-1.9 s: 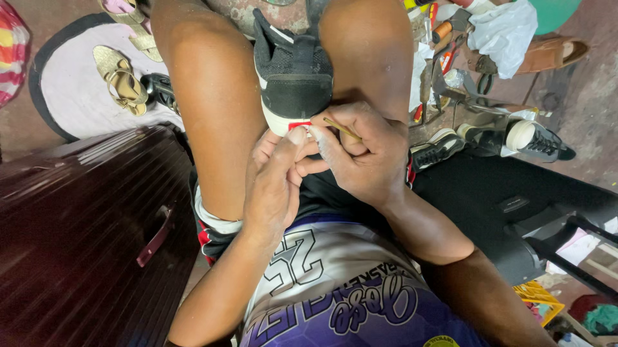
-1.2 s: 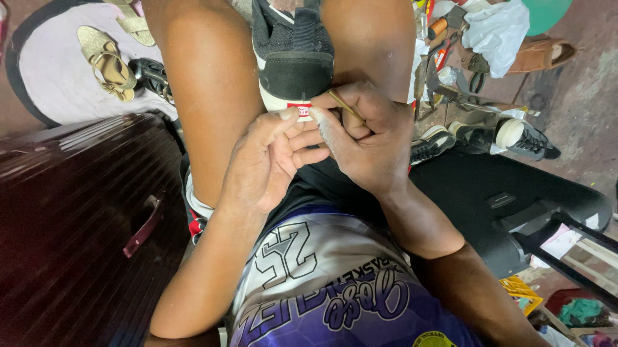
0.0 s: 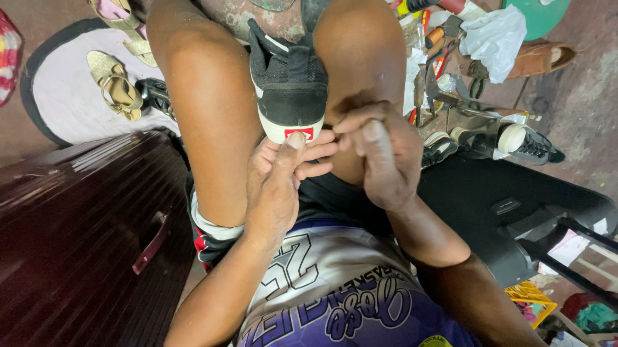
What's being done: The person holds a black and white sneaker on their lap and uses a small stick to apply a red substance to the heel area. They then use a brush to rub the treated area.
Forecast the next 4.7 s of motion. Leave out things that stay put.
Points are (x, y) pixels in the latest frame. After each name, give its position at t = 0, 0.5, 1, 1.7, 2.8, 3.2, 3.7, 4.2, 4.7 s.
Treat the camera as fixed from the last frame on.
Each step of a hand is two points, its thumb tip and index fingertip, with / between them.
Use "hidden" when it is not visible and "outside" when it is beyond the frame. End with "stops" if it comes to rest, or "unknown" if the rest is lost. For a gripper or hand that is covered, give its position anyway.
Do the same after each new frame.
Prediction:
thin wooden stick: (355, 125) (391, 144) (364, 168) (356, 153) (349, 148) (350, 148) (354, 151) (363, 146) (367, 143)
left hand: (294, 136)/(316, 126) (300, 137)/(317, 130) (296, 140)/(313, 136) (302, 142)/(314, 133) (303, 142)/(317, 132) (303, 141)/(316, 134) (299, 141)/(312, 133) (294, 143)/(310, 136) (288, 142)/(306, 135)
right hand: (374, 121)/(345, 121) (362, 141)/(343, 130) (335, 148)/(329, 141) (325, 140)/(327, 138) (313, 135)/(316, 128) (315, 139)/(318, 134) (322, 137)/(324, 135) (331, 130)/(336, 132) (337, 129)/(340, 127)

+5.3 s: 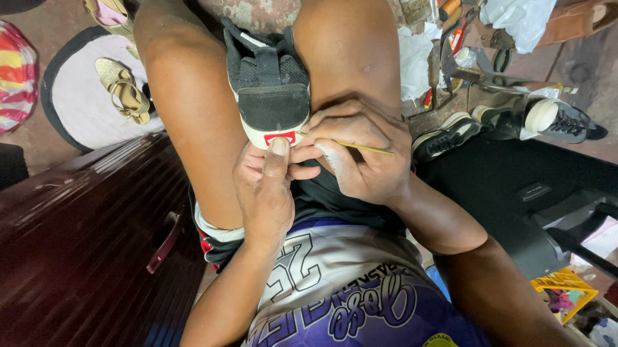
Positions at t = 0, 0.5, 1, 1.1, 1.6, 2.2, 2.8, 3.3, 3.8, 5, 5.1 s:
black and white sneaker: (268, 85) (278, 80) (274, 76) (274, 74) (275, 72) (276, 72) (283, 78) (277, 79) (278, 80) (291, 74) (292, 70)
thin wooden stick: (348, 144) (339, 156) (305, 132) (302, 132) (297, 134) (337, 110) (335, 158) (335, 154) (337, 160) (336, 142) (340, 135)
left hand: (279, 138)/(297, 131) (293, 135)/(302, 125) (296, 140)/(307, 129) (297, 138)/(307, 127) (299, 135)/(307, 129) (298, 132)/(311, 124) (294, 136)/(311, 122) (283, 140)/(304, 121) (290, 136)/(308, 124) (286, 125)/(258, 51) (291, 121)/(255, 45)
right hand: (316, 134)/(318, 132) (306, 150)/(307, 145) (273, 141)/(278, 139) (271, 141)/(275, 136) (272, 140)/(271, 134) (301, 115)/(299, 112) (303, 134)/(301, 125) (299, 139)/(296, 129) (302, 135)/(294, 126) (310, 127)/(322, 122) (314, 120)/(326, 116)

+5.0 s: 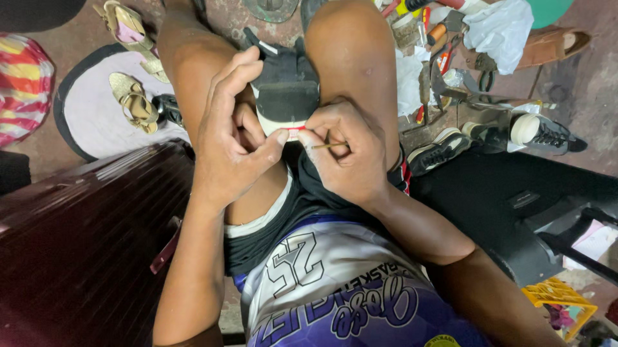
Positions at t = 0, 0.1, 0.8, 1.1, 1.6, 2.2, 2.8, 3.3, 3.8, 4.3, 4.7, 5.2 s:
black and white sneaker: (286, 87) (287, 83) (291, 84) (289, 83) (285, 80) (292, 81) (286, 63) (292, 51) (288, 45) (281, 48) (281, 43) (279, 42)
thin wooden stick: (328, 146) (331, 139) (336, 149) (337, 145) (325, 144) (328, 134) (342, 89) (343, 77) (345, 63) (336, 68) (339, 67) (334, 63)
left hand: (282, 132)/(257, 67) (287, 128)/(255, 62) (285, 125)/(248, 70) (294, 130)/(258, 76) (291, 129)/(251, 83) (281, 132)/(263, 39) (296, 116)/(297, 39) (286, 83)/(296, 5) (289, 86)/(294, 13) (285, 91)/(292, 25) (286, 85)/(293, 9) (287, 86)/(294, 9)
right hand: (304, 133)/(315, 128) (307, 127)/(318, 123) (310, 127)/(313, 126) (309, 128)/(313, 122) (302, 127)/(322, 112) (307, 126)/(327, 110) (310, 106)/(324, 66) (314, 84)/(330, 48) (314, 78)/(325, 46) (309, 81)/(320, 51) (308, 76)/(322, 45) (305, 75)/(317, 42)

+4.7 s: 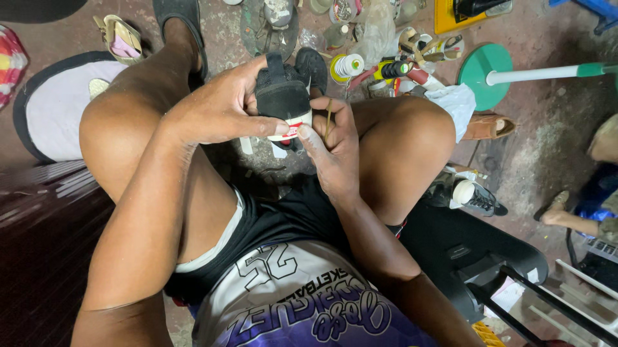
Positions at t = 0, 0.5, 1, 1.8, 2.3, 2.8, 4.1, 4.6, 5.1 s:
black and white sneaker: (283, 98) (281, 97) (281, 96) (289, 93) (289, 92) (291, 92) (288, 91) (287, 85) (264, 92)
thin wooden stick: (328, 122) (324, 119) (324, 119) (330, 124) (330, 124) (332, 122) (329, 114) (315, 134) (318, 126)
left hand: (284, 134)/(296, 75) (285, 135)/(298, 75) (281, 133)/(293, 74) (282, 129)/(296, 65) (283, 131)/(296, 64) (286, 130)/(298, 64) (287, 125)/(297, 72) (319, 123)/(299, 82) (342, 138)/(316, 104)
right hand: (302, 126)/(315, 103) (299, 125)/(311, 100) (300, 126)/(311, 103) (300, 132)/(318, 102) (299, 131)/(319, 103) (301, 130)/(321, 100) (305, 120)/(316, 101) (320, 122)/(314, 103) (318, 130)/(305, 110)

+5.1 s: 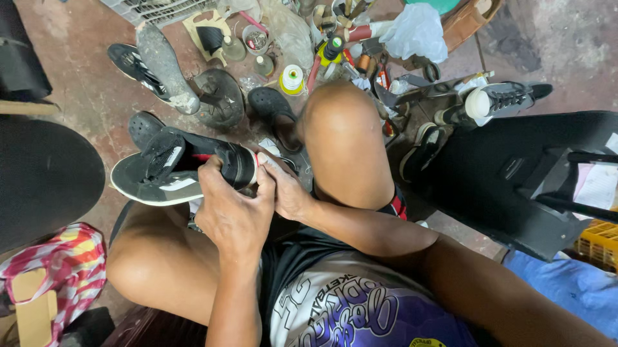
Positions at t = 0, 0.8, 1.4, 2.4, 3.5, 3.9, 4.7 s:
black and white sneaker: (188, 169) (196, 170) (202, 205) (204, 212) (200, 212) (200, 210) (205, 208)
thin wooden stick: (256, 159) (247, 150) (247, 188) (258, 193) (249, 192) (247, 189) (253, 224)
left hand: (264, 166)/(221, 157) (262, 178)/(214, 166) (231, 229)/(192, 196) (230, 246)/(188, 209) (264, 249)/(233, 242) (270, 245)/(234, 234) (267, 242)/(240, 231)
right hand: (265, 158)/(246, 148) (261, 161)/(242, 149) (239, 214)/(231, 188) (247, 217)/(244, 204) (240, 221)/(242, 209) (237, 219)/(237, 204) (253, 222)/(237, 224)

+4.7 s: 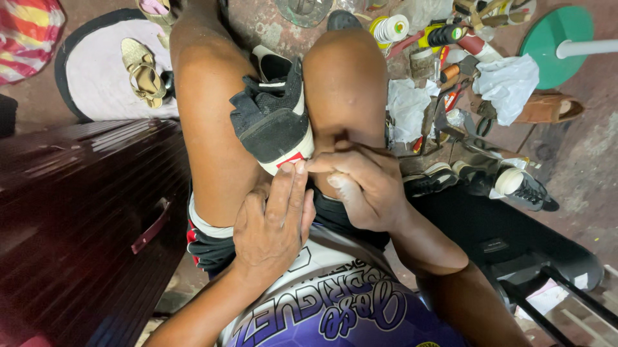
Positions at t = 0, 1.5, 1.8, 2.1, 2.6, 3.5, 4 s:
thin wooden stick: (333, 172) (350, 160) (351, 160) (352, 162) (353, 163) (361, 171) (347, 182)
left hand: (305, 192)/(300, 165) (303, 189)/(298, 162) (304, 189)/(298, 162) (303, 189)/(297, 162) (303, 191)/(297, 160) (283, 202)/(295, 165) (299, 166)/(301, 140)
right hand: (334, 169)/(315, 159) (326, 155)/(329, 149) (328, 151)/(329, 149) (330, 153)/(332, 151) (332, 153)/(332, 151) (335, 165)/(341, 160) (323, 171)/(325, 171)

